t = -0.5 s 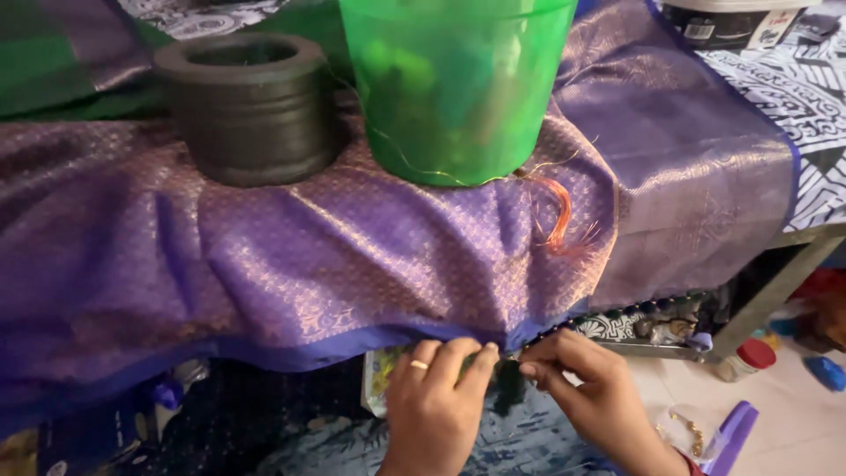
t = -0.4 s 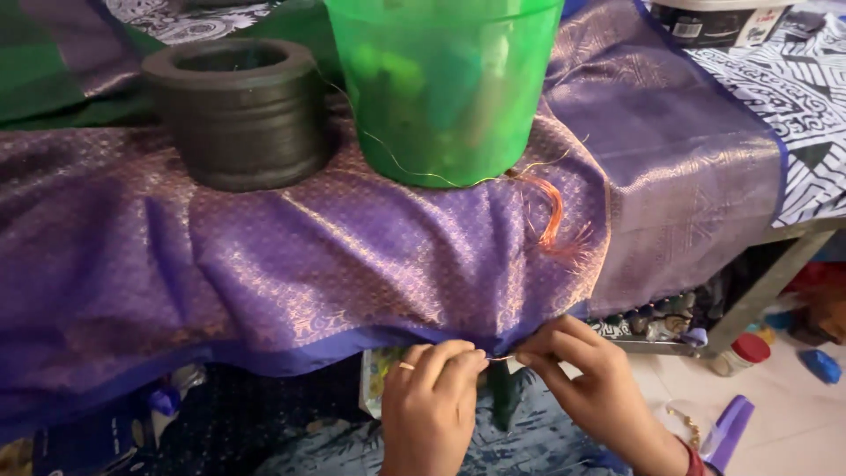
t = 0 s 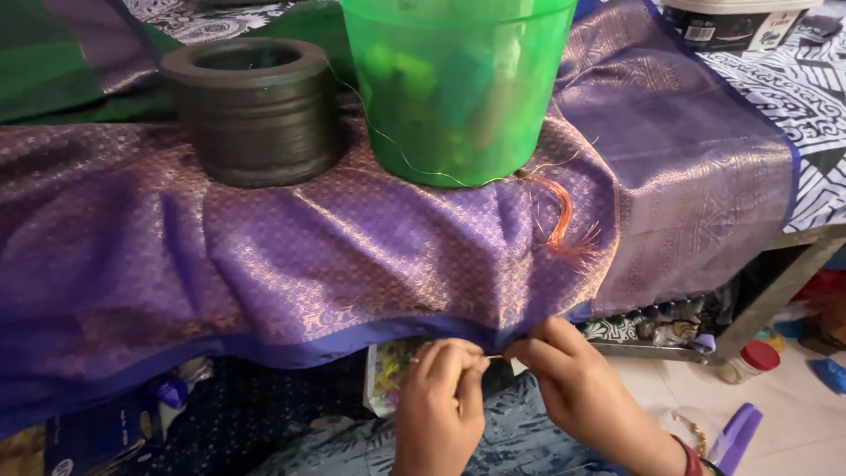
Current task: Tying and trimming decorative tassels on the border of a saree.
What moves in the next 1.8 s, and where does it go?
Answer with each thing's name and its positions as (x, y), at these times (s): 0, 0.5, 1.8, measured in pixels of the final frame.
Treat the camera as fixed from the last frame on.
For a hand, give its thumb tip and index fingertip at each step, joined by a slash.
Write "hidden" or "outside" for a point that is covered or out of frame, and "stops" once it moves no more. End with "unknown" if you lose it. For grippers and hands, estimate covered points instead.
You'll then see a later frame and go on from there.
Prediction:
thin copper thread: (494, 357) (512, 359) (524, 365)
dark green thread tassel: (497, 378) (500, 396) hidden
left hand: (479, 360)/(475, 361) (497, 355)/(497, 361) (518, 368)/(508, 362)
right hand: (541, 370)/(509, 351) (540, 369)/(525, 351) (533, 375)/(529, 359)

